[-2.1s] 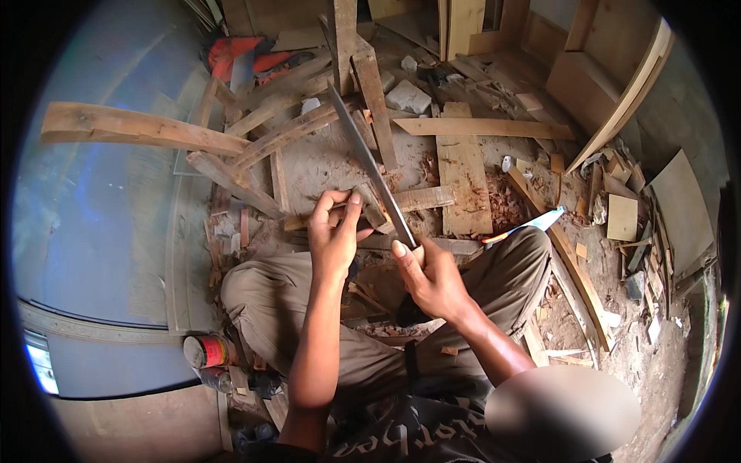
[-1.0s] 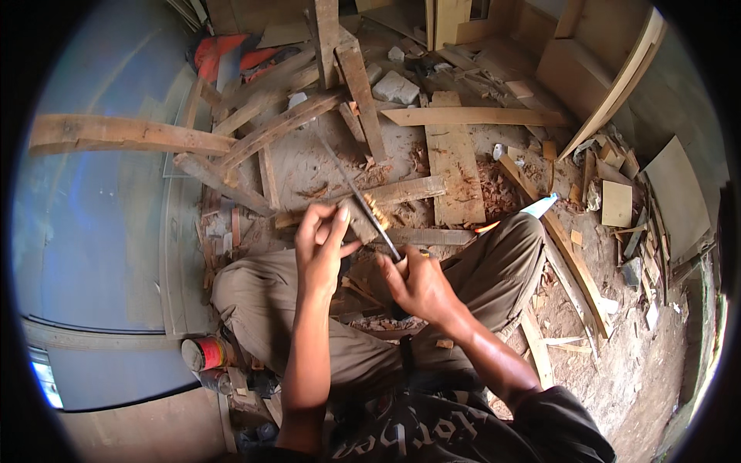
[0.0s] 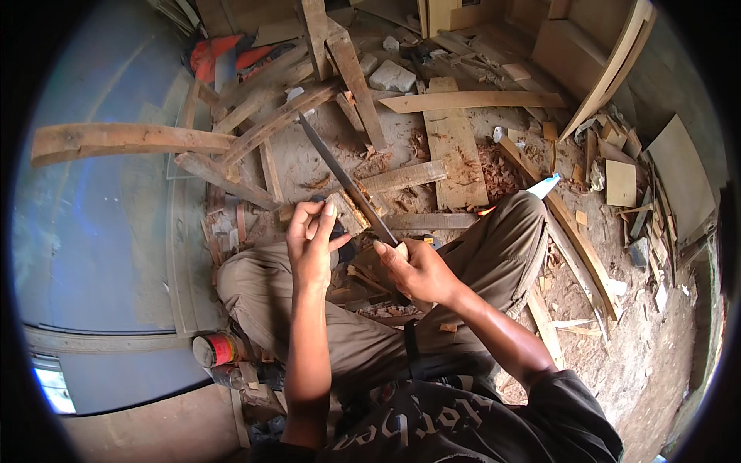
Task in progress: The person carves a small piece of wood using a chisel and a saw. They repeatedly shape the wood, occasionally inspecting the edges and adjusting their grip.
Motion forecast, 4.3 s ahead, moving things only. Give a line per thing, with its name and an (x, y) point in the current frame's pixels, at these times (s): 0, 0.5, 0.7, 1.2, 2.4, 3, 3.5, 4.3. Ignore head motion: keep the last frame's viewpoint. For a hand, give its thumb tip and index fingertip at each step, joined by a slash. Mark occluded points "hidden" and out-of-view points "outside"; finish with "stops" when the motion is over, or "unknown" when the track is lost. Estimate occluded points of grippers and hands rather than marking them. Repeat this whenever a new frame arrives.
machete with wooden handle: (353, 191) (349, 198) (355, 195) (354, 208) (386, 114) (396, 114) (372, 98) (428, 114)
wooden beam with notched end: (353, 212) (347, 212) (349, 214) (345, 223) (350, 178) (353, 164) (350, 156) (359, 150)
left hand: (329, 205)/(330, 211) (321, 210)/(321, 216) (319, 211)/(319, 214) (316, 220)/(314, 220) (344, 176)/(340, 152) (335, 156)/(333, 135) (341, 150)/(339, 131) (361, 147)/(353, 129)
right hand: (378, 251)/(392, 273) (373, 254)/(391, 265) (376, 252)/(391, 269) (376, 254)/(383, 282) (355, 151)/(360, 170) (387, 141)/(384, 151) (367, 137)/(373, 156) (391, 158)/(393, 147)

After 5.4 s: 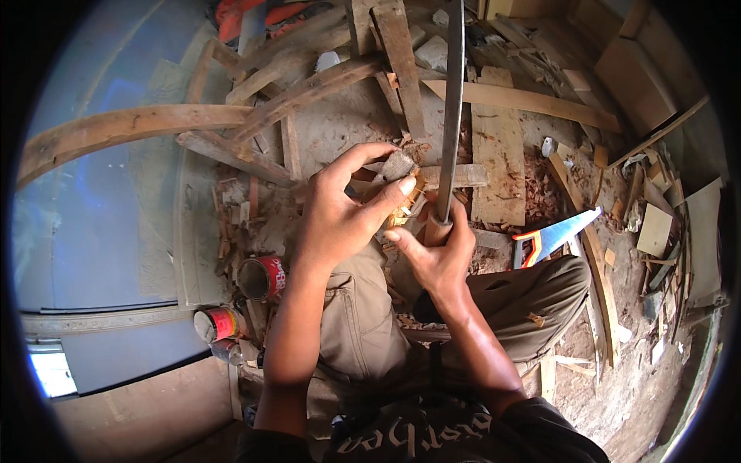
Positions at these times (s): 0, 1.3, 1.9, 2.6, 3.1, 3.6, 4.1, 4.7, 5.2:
machete with wooden handle: (450, 139) (452, 123) (460, 140) (481, 156) (448, 140) (492, 149) (468, 196) (476, 204) (476, 205)
wooden beam with notched end: (402, 191) (407, 173) (417, 184) (412, 186) (410, 175) (376, 158) (362, 155) (380, 144) (383, 147)
left hand: (406, 182)/(394, 154) (399, 170)/(396, 129) (412, 190)/(418, 153) (403, 181)/(407, 149) (408, 166)/(402, 137) (338, 127)/(340, 111) (275, 75)/(331, 93) (307, 50)/(372, 82) (389, 136)/(367, 91)
right hand: (384, 233)/(429, 195) (414, 185)/(420, 185) (420, 202)/(422, 205) (413, 221)/(431, 211) (399, 221)/(409, 221) (448, 206)/(444, 213) (454, 237)/(459, 245) (462, 235)/(463, 243) (463, 233)/(465, 241)

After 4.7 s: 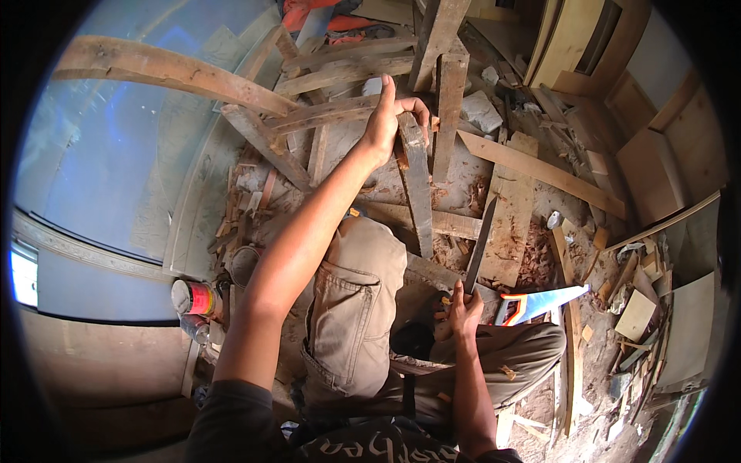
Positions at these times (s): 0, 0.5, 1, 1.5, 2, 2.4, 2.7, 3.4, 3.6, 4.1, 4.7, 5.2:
machete with wooden handle: (477, 257) (478, 258) (479, 256) (479, 255) (483, 255) (478, 219) (430, 237) (485, 254) (477, 266) (471, 266) (461, 272) (478, 268)
wooden beam with notched end: (416, 179) (416, 182) (415, 181) (419, 175) (426, 174) (426, 222) (423, 248) (458, 294) (459, 296) (457, 299) (459, 298) (469, 288)
left hand: (382, 74)/(425, 122) (425, 174)/(417, 128) (431, 168)/(401, 121) (425, 153)/(400, 116) (408, 120)/(404, 114) (410, 207)/(397, 180) (412, 253)/(400, 217) (458, 292)/(447, 274) (462, 294)/(450, 276) (459, 295)/(448, 278) (451, 300)/(441, 283) (560, 216)/(567, 137)
right hand: (457, 282)/(456, 289) (459, 280)/(458, 288) (460, 279)/(458, 289) (460, 278)/(458, 287) (464, 279)/(462, 291) (447, 298)/(449, 291) (426, 329)/(425, 318) (462, 348)/(469, 329) (463, 349)/(468, 332) (462, 355)/(468, 336) (457, 365)/(464, 347) (464, 346)/(473, 336)

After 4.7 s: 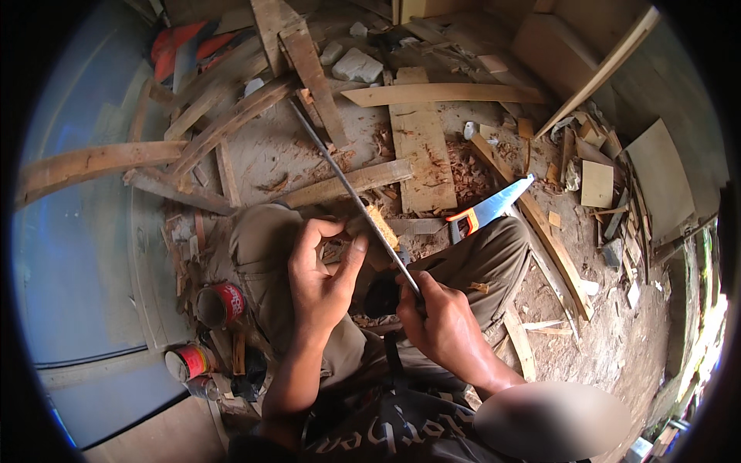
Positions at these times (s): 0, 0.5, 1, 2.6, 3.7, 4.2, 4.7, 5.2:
machete with wooden handle: (364, 211) (377, 198) (401, 189) (383, 168) (372, 185) (375, 179) (372, 180) (384, 202)
wooden beam with notched end: (374, 235) (379, 221) (384, 207) (374, 199) (374, 217) (376, 212) (376, 214) (365, 208)
left hand: (361, 240)/(346, 229) (337, 92)/(324, 28) (422, 147)/(409, 74) (385, 228)/(360, 166) (394, 243)/(358, 187) (399, 243)/(364, 185) (397, 247)/(360, 185) (439, 145)/(438, 49)
right hand: (407, 300)/(406, 280) (402, 278)/(409, 265) (419, 255)/(422, 249) (396, 275)/(413, 213) (412, 294)/(413, 226) (414, 288)/(417, 221) (414, 289)/(416, 223) (413, 289)/(410, 222)

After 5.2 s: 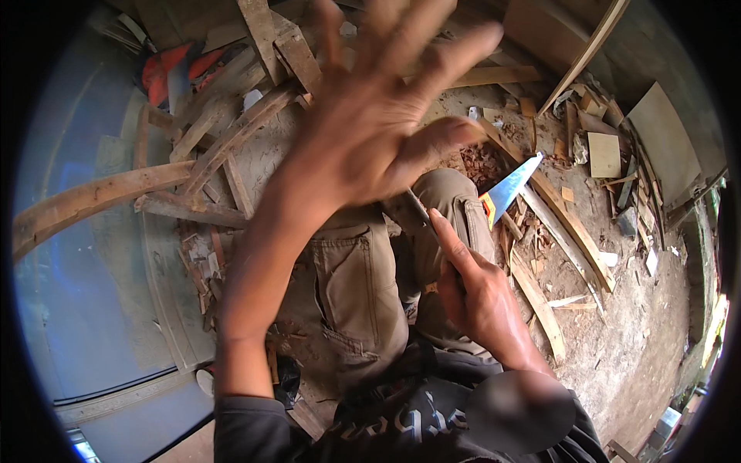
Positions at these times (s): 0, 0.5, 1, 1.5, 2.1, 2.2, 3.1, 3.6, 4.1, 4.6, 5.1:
machete with wooden handle: (411, 197) (392, 178) (388, 167) (385, 171) (379, 191) (385, 190) (373, 202) (372, 211) (382, 210) (381, 225) (370, 235)
wooden beam with notched end: (401, 212) (401, 212) (401, 212) (401, 212) (401, 212) (401, 212) (380, 224) (370, 238) (388, 244) (395, 249) (391, 252)
left hand: (466, 136)/(451, 43) (463, 134)/(475, 63) (478, 100)/(476, 19) (433, 70)/outside (393, 114)/(364, 122) (392, 107)/(377, 109) (361, 223)/(345, 205) (359, 232)/(341, 215) (374, 251)/(357, 235) (378, 255)/(361, 238) (367, 257)/(353, 237)
right hand: (447, 279)/(440, 213) (434, 275)/(432, 208) (433, 268)/(430, 208) (423, 259)/(428, 208) (393, 264)/(394, 248) (387, 262)/(388, 250) (410, 283)/(410, 261) (400, 291)/(399, 279) (416, 289)/(417, 271) (422, 291)/(423, 277) (418, 299)/(421, 284)

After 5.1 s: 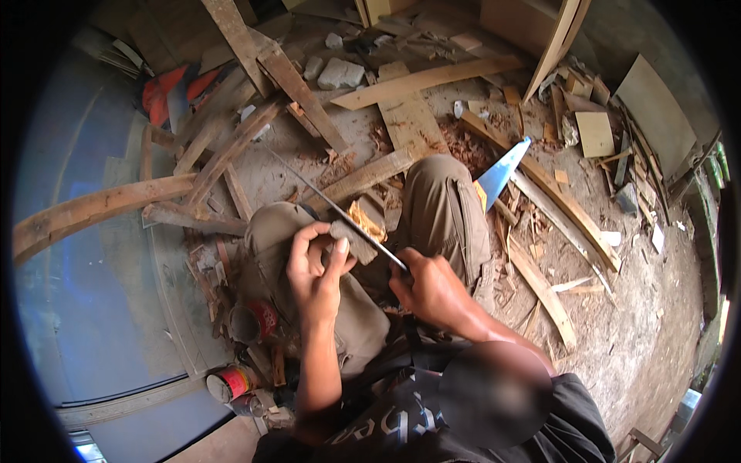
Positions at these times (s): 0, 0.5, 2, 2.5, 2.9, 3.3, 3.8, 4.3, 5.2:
machete with wooden handle: (348, 221) (358, 214) (345, 232) (359, 255) (344, 168) (357, 236) (346, 240) (346, 251) (294, 234)
wooden beam with notched end: (362, 230) (359, 239) (363, 239) (362, 242) (355, 242) (360, 251) (353, 255) (355, 251) (350, 247)
left hand: (342, 238)/(329, 222) (344, 241)/(332, 225) (340, 253)/(328, 238) (337, 262)/(326, 248) (333, 253)/(323, 240) (339, 263)/(328, 249) (330, 263)/(321, 253) (327, 268)/(317, 257) (318, 273)/(309, 264)
right hand: (399, 279)/(402, 265) (392, 284)/(386, 273) (400, 286)/(404, 275) (401, 291)/(405, 277) (403, 290)/(395, 278) (399, 292)/(394, 285) (392, 292)/(393, 289) (391, 288)/(397, 281) (387, 309)/(381, 291)

